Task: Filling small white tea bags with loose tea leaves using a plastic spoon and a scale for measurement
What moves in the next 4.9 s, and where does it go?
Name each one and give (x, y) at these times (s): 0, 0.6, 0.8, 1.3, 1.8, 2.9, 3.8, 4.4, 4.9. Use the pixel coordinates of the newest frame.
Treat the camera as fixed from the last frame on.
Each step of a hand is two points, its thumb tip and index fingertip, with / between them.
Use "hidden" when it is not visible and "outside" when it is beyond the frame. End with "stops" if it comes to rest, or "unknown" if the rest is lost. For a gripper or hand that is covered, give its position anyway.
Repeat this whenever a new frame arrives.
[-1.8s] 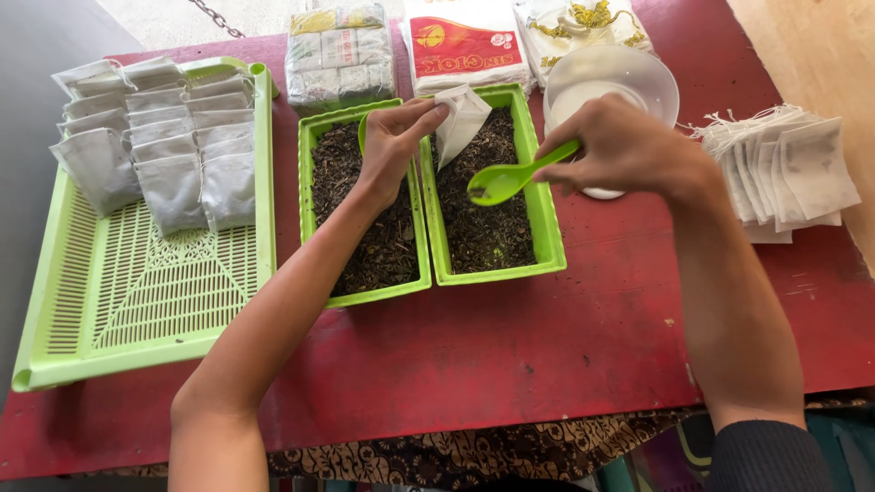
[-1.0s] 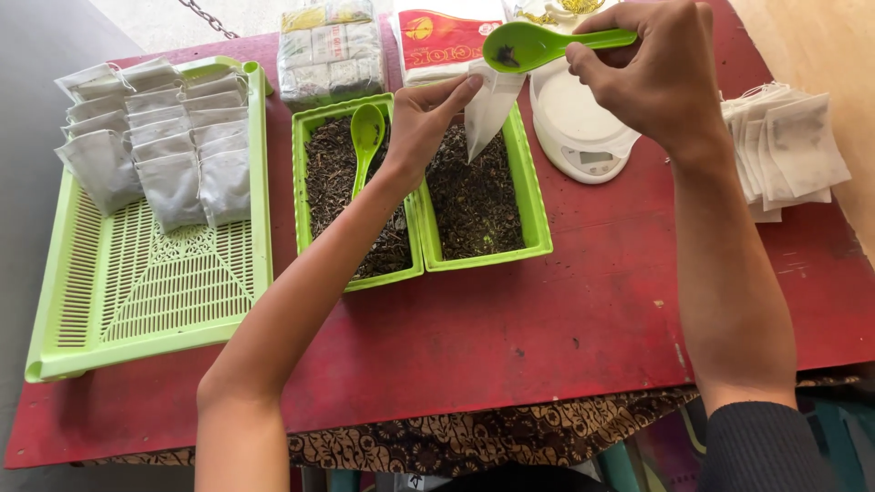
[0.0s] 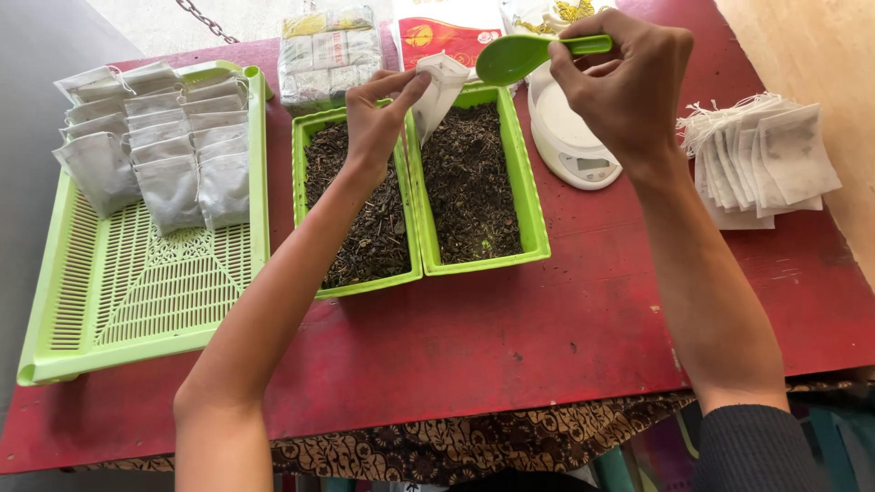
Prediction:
green plastic spoon: (530, 53) (509, 106) (502, 116) (480, 125) (479, 126) (491, 62) (513, 83) (498, 118) (509, 100)
small white tea bag: (437, 93) (437, 102) (437, 103) (436, 100) (436, 97) (452, 122) (448, 105) stops
left hand: (428, 80)/(426, 75) (422, 91)/(429, 88) (423, 89)/(430, 84) (421, 90)/(430, 86) (421, 89)/(427, 83) (440, 103)/(445, 99) (431, 93)/(441, 94) (433, 96)/(440, 94) (435, 100)/(440, 93)
right hand: (551, 40)/(559, 36) (523, 88)/(530, 71) (512, 99)/(517, 86) (488, 114)/(493, 101) (487, 112)/(495, 98) (503, 71)/(525, 64) (528, 64)/(536, 58) (506, 99)/(513, 85) (525, 80)/(534, 64)

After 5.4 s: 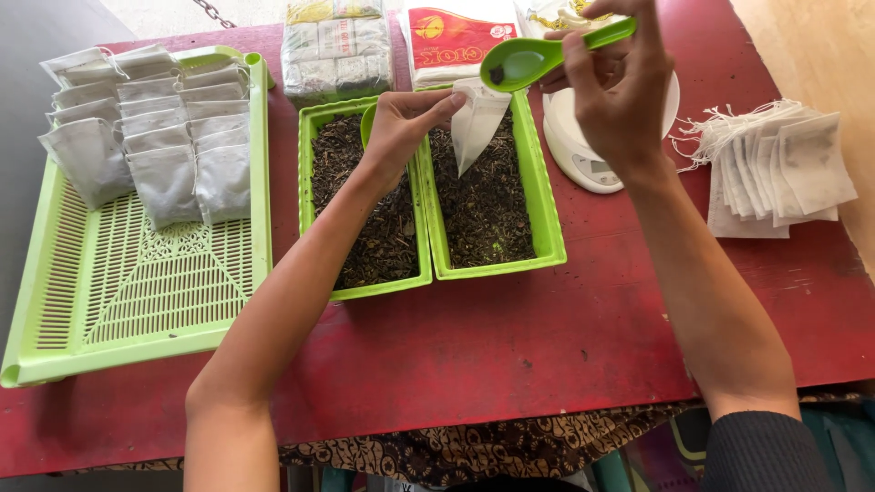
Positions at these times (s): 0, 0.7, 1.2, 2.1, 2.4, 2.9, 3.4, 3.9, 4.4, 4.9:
green plastic spoon: (544, 56) (539, 53) (514, 110) (524, 98) (549, 51) (505, 62) (503, 92) (500, 127) (479, 98) (475, 112)
small white tea bag: (476, 120) (450, 90) (454, 94) (460, 104) (461, 107) (463, 114) (448, 95) (450, 97) (435, 87) (434, 87)
left hand: (463, 102)/(466, 93) (434, 79)/(440, 72) (438, 82)/(444, 73) (448, 93)/(449, 84) (451, 93)/(452, 86) (450, 94)/(458, 88) (431, 80)/(437, 69) (435, 80)/(441, 70) (415, 70)/(426, 62) (414, 68)/(429, 64)
right hand: (569, 35)/(584, 19) (555, 49)/(557, 49) (521, 95)/(519, 84) (541, 75)/(544, 68) (580, 28)/(585, 30) (528, 78)/(531, 72) (518, 109)/(505, 99) (502, 135)/(500, 117) (508, 127)/(479, 112) (499, 137)/(476, 117)

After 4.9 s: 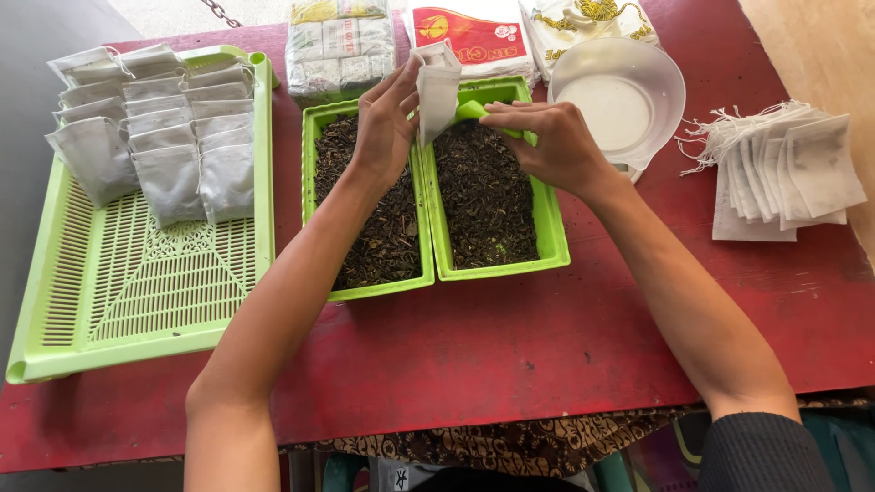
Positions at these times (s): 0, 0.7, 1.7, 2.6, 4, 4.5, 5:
green plastic spoon: (479, 112) (480, 119) (487, 119) (500, 121) (528, 211) (511, 158) (513, 175)
small white tea bag: (437, 87) (425, 93) (418, 92) (437, 91) (449, 94) stops
left hand: (417, 68)/(433, 63) (405, 75)/(405, 73) (392, 71)/(396, 74) (420, 73)/(416, 72) (433, 80)/(433, 74) stops
right hand: (502, 137)/(479, 117) (509, 141)/(486, 127) (506, 119)/(502, 108) (516, 121)/(513, 110) (539, 206)/(525, 200) (519, 144)/(516, 138) (519, 161)/(516, 155)

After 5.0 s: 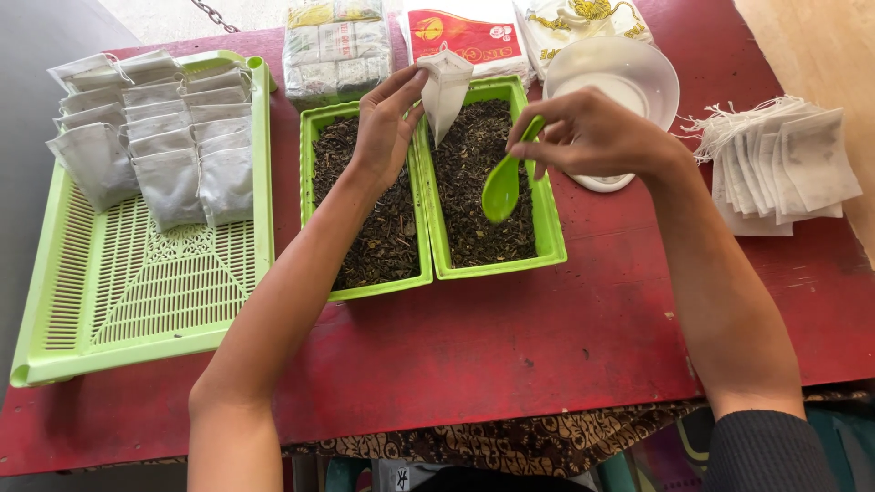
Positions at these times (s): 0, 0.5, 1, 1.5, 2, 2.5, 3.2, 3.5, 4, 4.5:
green plastic spoon: (509, 174) (472, 144) (489, 101) (521, 192) (512, 114) (509, 107) (519, 148) (518, 134) (517, 144) (520, 151)
right hand: (514, 159)/(512, 154) (481, 126)/(486, 127) (503, 95)/(505, 84) (509, 164)/(527, 162) (519, 101)/(526, 96) (516, 91)/(521, 88) (505, 116)/(522, 104) (505, 120)/(536, 104) (516, 147)/(533, 132) (526, 166)/(534, 151)

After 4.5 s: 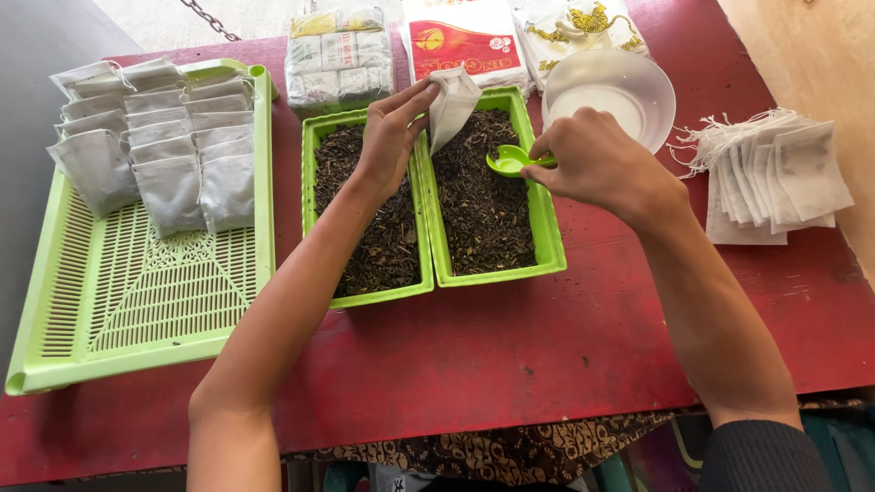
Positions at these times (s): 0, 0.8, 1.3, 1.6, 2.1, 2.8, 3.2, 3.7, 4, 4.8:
green plastic spoon: (520, 161) (543, 98) (514, 79) (504, 83) (518, 67) (526, 114) (517, 126) (515, 131) (522, 133) (541, 62)
small white tea bag: (453, 105) (463, 116) (468, 125) (468, 128) (467, 124) (453, 117) (454, 117) (455, 119) (456, 117) (462, 112)
left hand: (435, 92)/(442, 79) (448, 104)/(452, 92) (453, 106)/(456, 100) (454, 108)/(457, 100) (451, 105)/(456, 95) (442, 96)/(441, 93) (445, 98)/(444, 95) (445, 98)/(446, 96) (445, 99)/(446, 97) (446, 95)/(453, 84)
right hand: (526, 176)/(533, 161) (552, 122)/(567, 93) (526, 110)/(538, 85) (524, 113)/(533, 79) (537, 98)/(550, 68) (524, 104)/(548, 93) (507, 116)/(525, 99) (508, 130)/(530, 113) (522, 130)/(536, 122) (548, 60)/(572, 48)

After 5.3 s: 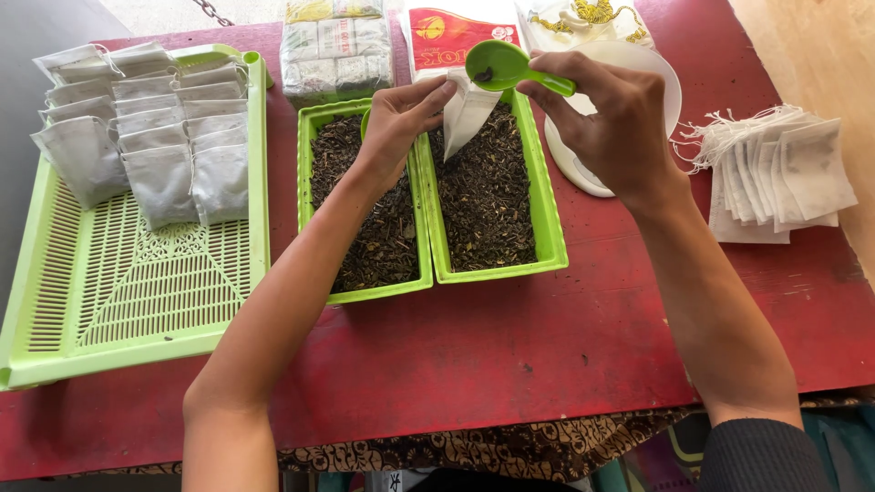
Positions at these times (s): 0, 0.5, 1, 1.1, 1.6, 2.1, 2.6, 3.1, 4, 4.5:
green plastic spoon: (514, 70) (531, 58) (519, 122) (515, 121) (520, 110) (532, 102) (552, 55) (523, 67) (495, 172) (495, 172)
small white tea bag: (468, 112) (465, 105) (465, 105) (466, 104) (465, 106) (465, 107) (466, 111) (470, 117) (449, 114) (470, 103)
left hand: (453, 92)/(458, 80) (449, 88)/(456, 78) (450, 90)/(455, 78) (451, 89)/(456, 78) (449, 90)/(455, 78) (450, 88)/(456, 77) (449, 88)/(456, 77) (457, 94)/(461, 82) (433, 76)/(441, 90) (451, 80)/(474, 69)
right hand: (516, 91)/(533, 69) (535, 69)/(551, 57) (515, 127)/(535, 108) (510, 125)/(534, 111) (522, 113)/(532, 99) (533, 99)/(545, 89) (559, 51)/(579, 38) (528, 78)/(543, 61) (495, 146)/(494, 87) (486, 133)/(496, 128)

